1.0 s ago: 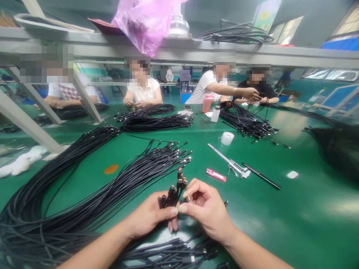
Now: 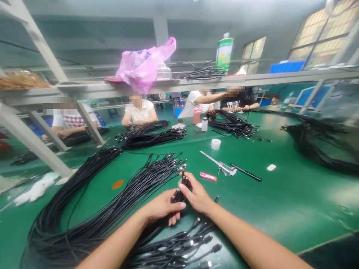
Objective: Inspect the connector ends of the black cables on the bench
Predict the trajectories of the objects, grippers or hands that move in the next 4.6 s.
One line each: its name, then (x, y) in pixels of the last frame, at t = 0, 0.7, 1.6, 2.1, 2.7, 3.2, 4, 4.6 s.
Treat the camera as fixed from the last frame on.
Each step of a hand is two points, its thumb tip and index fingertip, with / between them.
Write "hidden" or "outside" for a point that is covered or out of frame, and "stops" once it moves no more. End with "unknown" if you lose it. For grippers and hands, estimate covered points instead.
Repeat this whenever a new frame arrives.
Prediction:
bunch of black cables: (178, 196) (173, 184) (171, 192) stops
left hand: (187, 204)/(185, 200) (182, 187)/(178, 191) (180, 190)/(178, 195) (184, 197)/(181, 194) (183, 194)/(181, 196) (181, 188)/(179, 190) (183, 194)/(177, 194) (184, 192)/(178, 194)
right hand: (180, 185)/(178, 176) (181, 183)/(181, 178) (188, 176)/(187, 182) (188, 184)/(189, 184) (189, 185)/(187, 185) (186, 221)/(184, 225) (189, 182)/(190, 186) (189, 181)/(190, 185)

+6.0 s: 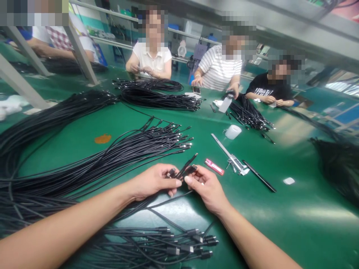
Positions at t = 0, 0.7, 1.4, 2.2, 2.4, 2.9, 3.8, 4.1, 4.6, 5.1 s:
right hand: (184, 178)/(184, 175) (183, 180)/(189, 185) (184, 178)/(187, 179) (183, 179)/(184, 174) (184, 178)/(184, 174) (187, 173)/(186, 178) (184, 181)/(182, 178) (189, 173)/(183, 180) (186, 174)/(185, 170) (190, 179)/(184, 170)

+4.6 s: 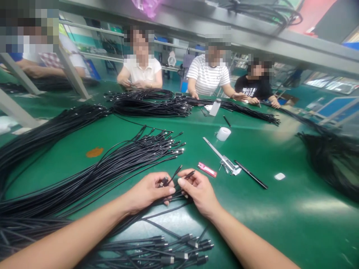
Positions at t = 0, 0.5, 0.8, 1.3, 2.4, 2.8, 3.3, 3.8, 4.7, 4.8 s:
bunch of black cables: (168, 185) (168, 186) (170, 185) (170, 190) (167, 195) (159, 197) (159, 201) (157, 202) (156, 205) (156, 205)
left hand: (179, 192)/(171, 191) (179, 189)/(172, 190) (177, 184)/(175, 188) (178, 192)/(175, 196) (167, 213)/(173, 194) (165, 210)/(165, 192) (164, 216)/(163, 198) (157, 221)/(164, 196) (159, 211)/(160, 195) (160, 209)/(161, 195)
right hand: (178, 181)/(178, 177) (182, 185)/(176, 177) (178, 184)/(179, 187) (178, 188)/(173, 182) (177, 188)/(176, 189) (171, 202)/(167, 192) (169, 204)/(167, 206) (168, 203)/(168, 202) (170, 200)/(174, 207) (170, 200)/(175, 209)

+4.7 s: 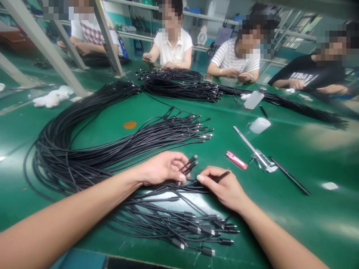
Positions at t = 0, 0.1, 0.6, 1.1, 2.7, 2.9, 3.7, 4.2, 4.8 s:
left hand: (189, 183)/(189, 170) (190, 182)/(189, 170) (190, 181)/(190, 171) (193, 185)/(187, 180) (197, 172)/(188, 171) (196, 169)/(187, 173) unknown
right hand: (198, 176)/(201, 184) (198, 176)/(201, 185) (199, 176)/(202, 186) (201, 175)/(198, 175) (201, 170)/(203, 182) (201, 170)/(203, 182) (218, 148)/(217, 155) unknown

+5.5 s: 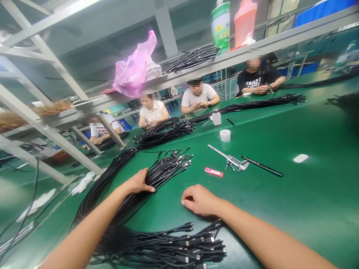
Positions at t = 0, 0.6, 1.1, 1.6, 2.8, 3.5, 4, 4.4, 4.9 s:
bunch of black cables: hidden (142, 176) (133, 191) (127, 189) (159, 184) (171, 190) stops
left hand: (154, 188)/(148, 168) (148, 177)/(142, 176) (139, 194)/(138, 186) (134, 190)/(129, 188) (164, 194)/(164, 188) (180, 195)/(180, 193) (175, 192)/(178, 191) stops
right hand: (185, 203)/(182, 205) (185, 203)/(183, 206) (185, 203)/(182, 208) (185, 203)/(183, 208) (182, 195)/(181, 183) (193, 166)/(194, 168) (192, 169)/(193, 165) (190, 173)/(189, 170) (187, 177)/(188, 176)

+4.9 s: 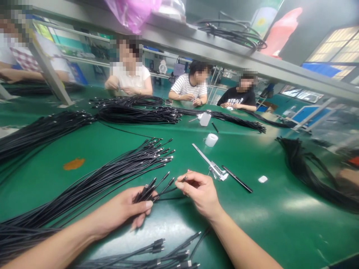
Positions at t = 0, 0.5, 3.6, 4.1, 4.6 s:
bunch of black cables: (145, 197) (145, 198) (135, 205) (129, 207) (126, 209)
left hand: (158, 203)/(156, 201) (158, 204)/(156, 202) (143, 219)/(147, 209) (136, 223)/(138, 214) (130, 234)/(137, 210)

